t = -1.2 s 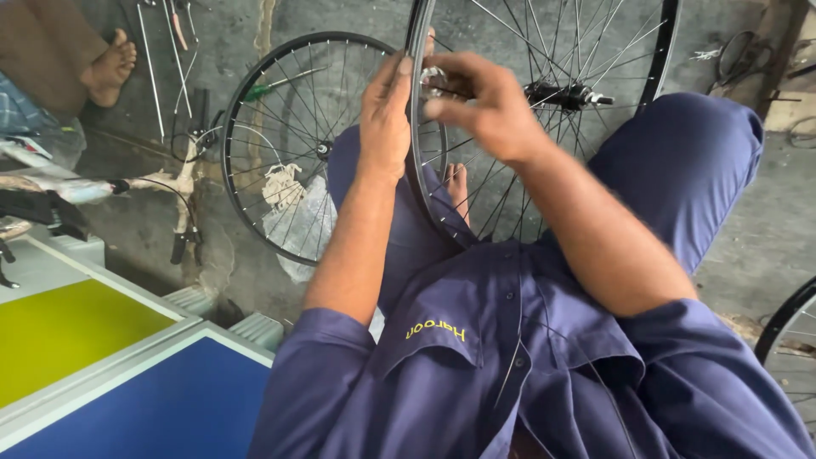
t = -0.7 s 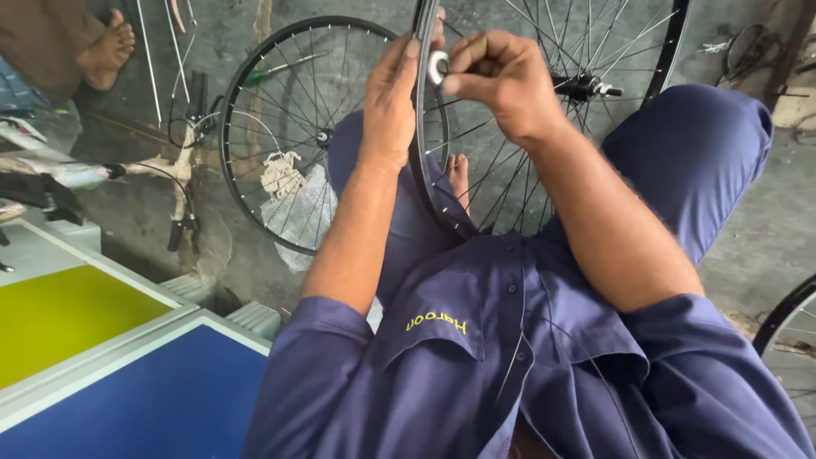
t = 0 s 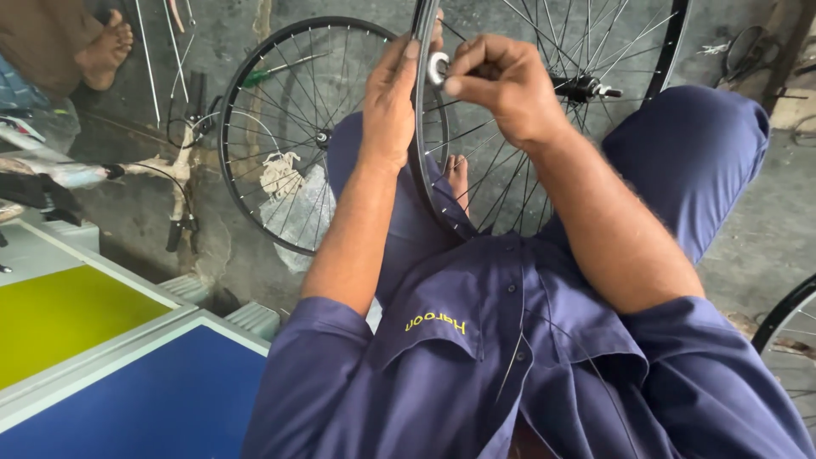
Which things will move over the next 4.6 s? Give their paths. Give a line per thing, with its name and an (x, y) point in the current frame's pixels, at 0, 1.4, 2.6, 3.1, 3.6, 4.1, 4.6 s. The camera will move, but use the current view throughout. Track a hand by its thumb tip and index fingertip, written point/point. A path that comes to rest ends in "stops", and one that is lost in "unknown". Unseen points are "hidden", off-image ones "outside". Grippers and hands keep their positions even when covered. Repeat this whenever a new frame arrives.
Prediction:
black spoked bicycle wheel: (566, 87) (563, 92) outside (564, 80) (568, 84) (577, 89) (582, 86)
round silver spoke wrench: (437, 69) (437, 74) (799, 15) (648, 24) (494, 71) (453, 75) (455, 82)
left hand: (415, 44)/(435, 20) (406, 54)/(434, 33) outside (456, 25)/outside (393, 11)/outside outside outside
right hand: (443, 83)/(454, 66) (446, 84)/(453, 69) outside/(809, 16) (646, 37)/(650, 34) (482, 94)/(498, 65) (450, 93)/(471, 61) (447, 100)/(462, 56)

